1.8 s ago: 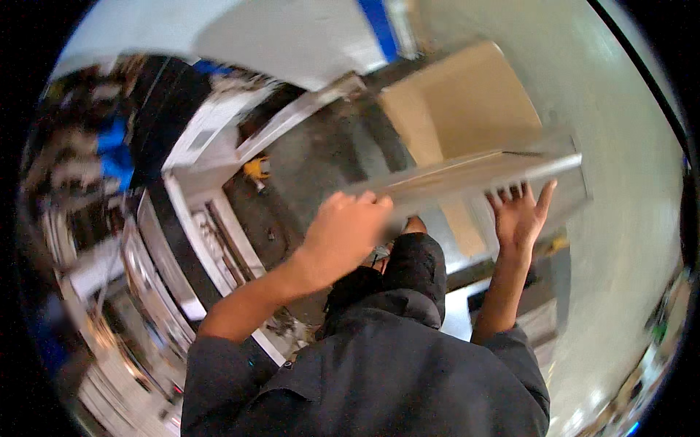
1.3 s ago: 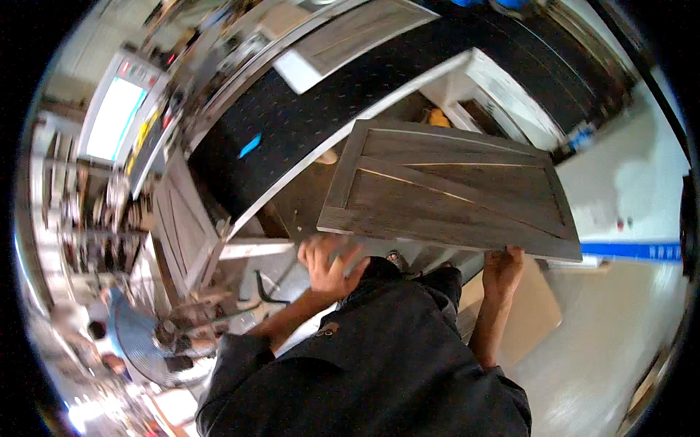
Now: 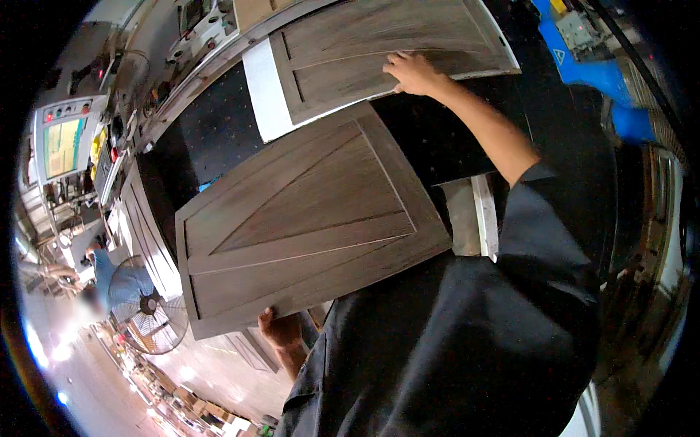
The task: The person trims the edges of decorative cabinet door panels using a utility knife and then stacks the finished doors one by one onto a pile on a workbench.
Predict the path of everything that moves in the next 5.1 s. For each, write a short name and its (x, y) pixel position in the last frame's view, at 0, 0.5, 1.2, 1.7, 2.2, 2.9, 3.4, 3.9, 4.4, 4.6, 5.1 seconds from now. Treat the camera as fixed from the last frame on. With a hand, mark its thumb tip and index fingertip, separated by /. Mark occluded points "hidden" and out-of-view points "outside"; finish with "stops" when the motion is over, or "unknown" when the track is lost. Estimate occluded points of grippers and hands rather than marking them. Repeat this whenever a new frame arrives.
grey-brown wood-grain cabinet door: (306, 224) (321, 206) (382, 109) hidden hidden hidden hidden hidden hidden hidden hidden
grey-brown wood-grain cabinet door: (383, 46) (380, 37) (378, 33) (429, 24) (422, 21) (422, 20) (429, 21) (397, 48) (428, 20) (429, 23) (434, 28)
left hand: (264, 309)/(268, 294) (290, 292)/(294, 277) (378, 115)/(391, 116) (336, 140)/(326, 103) (312, 128)/(277, 117) (299, 114)/(266, 113) (287, 95)/(265, 101) (264, 95)/(245, 107) (298, 89)/(279, 92) (312, 84)/(286, 89) (323, 83)/(290, 80)
right hand: (397, 86)/(385, 62) (410, 67)/(397, 46) (396, 54)/(382, 35) (448, 110)/(433, 78) (493, 75)/(513, 65) (488, 76)/(515, 74) (490, 73)/(505, 75) (464, 101)/(469, 103) (488, 73)/(483, 79) (490, 66)/(492, 73) (499, 49)/(524, 41)

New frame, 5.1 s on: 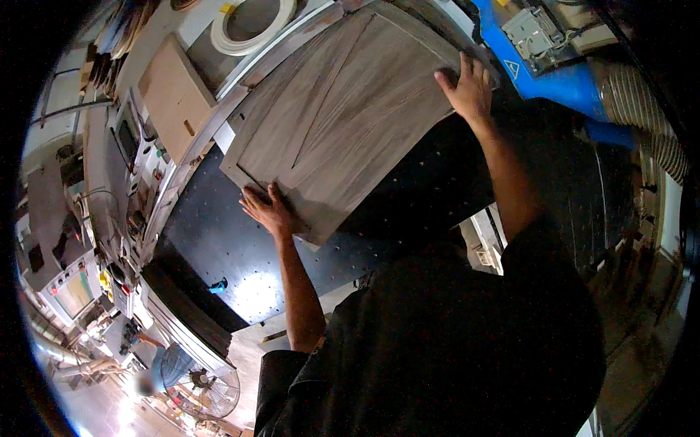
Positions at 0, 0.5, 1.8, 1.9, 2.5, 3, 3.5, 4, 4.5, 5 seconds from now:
grey-brown wood-grain cabinet door: (350, 118) (356, 108) (363, 99) (362, 97) (368, 108) (370, 113) (371, 104) (368, 98) (361, 104) (359, 99)
left hand: (274, 182)/(244, 187) (265, 166)/(239, 164) (321, 204)/(272, 185) (316, 201)/(269, 185) (327, 199)/(276, 188) (316, 202)/(274, 199) (322, 196)/(280, 191) (306, 188)/(272, 183) (285, 179)/(265, 180) (285, 178)/(266, 176)
right hand: (437, 75)/(464, 53) (455, 90)/(494, 80) (458, 89)/(468, 87) (457, 90)/(464, 88) (485, 92)/(485, 89) (484, 86)/(485, 84) (492, 86)/(493, 81) (453, 66)/(466, 45) (443, 18)/(465, 8) (444, 16)/(465, 11)

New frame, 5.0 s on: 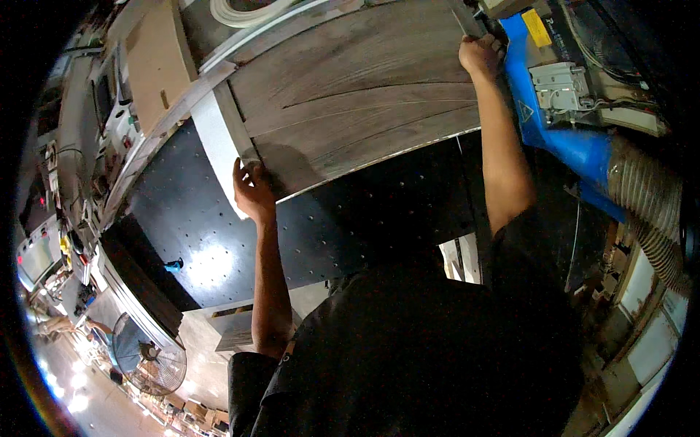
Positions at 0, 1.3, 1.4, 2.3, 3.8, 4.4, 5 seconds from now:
grey-brown wood-grain cabinet door: (350, 96) (346, 87) (365, 73) (364, 94) (468, 59) stops
left hand: (256, 167)/(236, 160) (256, 182)/(242, 172) (252, 179)/(238, 165) (274, 195)/(252, 180) (261, 181)/(249, 171) (296, 224)/(283, 211) (384, 280)/(378, 259)
right hand: (464, 32)/(488, 33) (435, 118)/(476, 124) (436, 104)/(483, 112) (444, 120)/(485, 120) (487, 361)/(488, 362) (480, 329)/(482, 324) (495, 328)/(502, 323)

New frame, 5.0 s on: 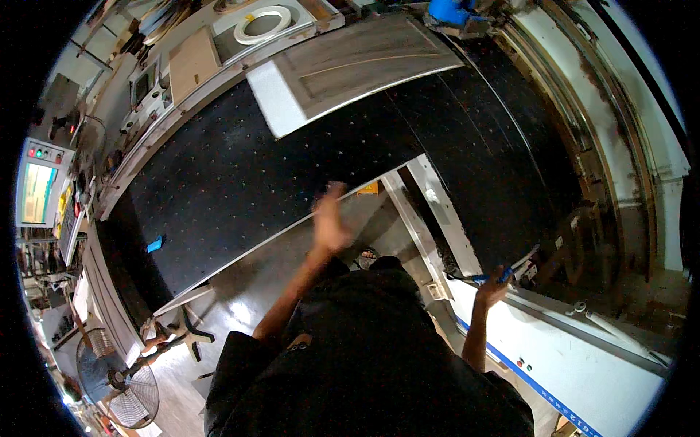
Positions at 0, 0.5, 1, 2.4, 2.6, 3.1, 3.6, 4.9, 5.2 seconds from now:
blue air blow gun with coiled hose: (504, 274) (353, 187) (288, 168) (374, 193) (284, 174) (393, 271) (411, 301) (511, 311) (517, 291)
left hand: (354, 222)/(341, 191) (352, 207)/(342, 185) (300, 192)/(295, 189) (360, 211)/(345, 199) (292, 201)/(280, 196) (360, 274)/(350, 258) (387, 315)/(375, 299) (432, 313)/(448, 283) (398, 303)/(395, 280)
right hand: (498, 261)/(504, 261) (404, 188)/(416, 181) (464, 197)/(489, 194) (464, 195)/(484, 192) (464, 193)/(483, 190) (463, 197)/(479, 188) (471, 205)/(478, 197) (483, 295)/(489, 291) (498, 274)/(505, 277)

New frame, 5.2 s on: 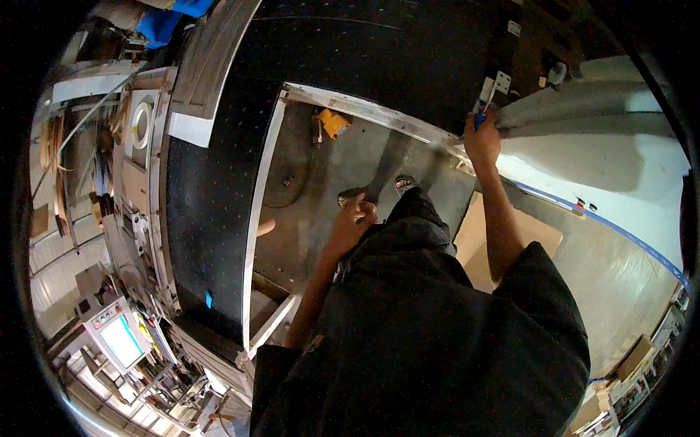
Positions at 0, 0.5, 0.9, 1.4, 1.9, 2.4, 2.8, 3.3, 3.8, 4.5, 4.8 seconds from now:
blue utility knife: (209, 299) (209, 299) (209, 299) (211, 302) (269, 338) (291, 366) (287, 370) (266, 370) (260, 370) (267, 359) (276, 362)
left hand: (376, 216)/(365, 195) (345, 235)/(336, 221) (302, 233)/(297, 226) (210, 289)/(216, 307) (269, 330)/(276, 335) (291, 361)/(295, 361) (285, 369)/(288, 363) (267, 368)/(266, 369) (261, 368)/(259, 370) (268, 359)/(267, 360) (273, 363)/(275, 362)
right hand: (471, 115)/(488, 113) (495, 125)/(506, 118) (483, 126)/(491, 135) (333, 153)/(336, 149) (220, 277)/(210, 268) (249, 365)/(238, 373) (251, 366)/(242, 373) (256, 375)/(242, 372) (256, 374)/(242, 372) stops

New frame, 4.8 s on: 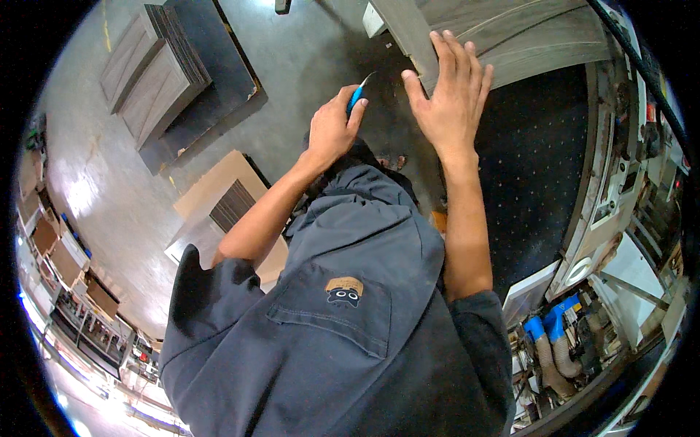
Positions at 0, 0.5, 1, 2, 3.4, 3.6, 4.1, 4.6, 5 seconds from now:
grey-brown wood-grain cabinet door: (530, 300) (530, 300) (530, 300) (530, 300) (530, 300) (527, 245) (530, 268) (519, 216) (524, 212)
grey-brown wood-grain cabinet door: (501, 31) (501, 31) (501, 31) outside (581, 49) stops
blue utility knife: (358, 94) (430, 137) (508, 125) (496, 119) stops
left hand: (364, 102)/(359, 90) (416, 142)/(426, 128) (496, 152)/(518, 136) unknown
right hand: (408, 74)/(434, 34) (518, 152)/(533, 148) (479, 225)/(493, 236) (501, 34)/(534, 51) (522, 276)/(530, 281) (505, 292)/(503, 302) (485, 295)/(483, 285) (500, 262)/(502, 265) (510, 250)/(504, 246)

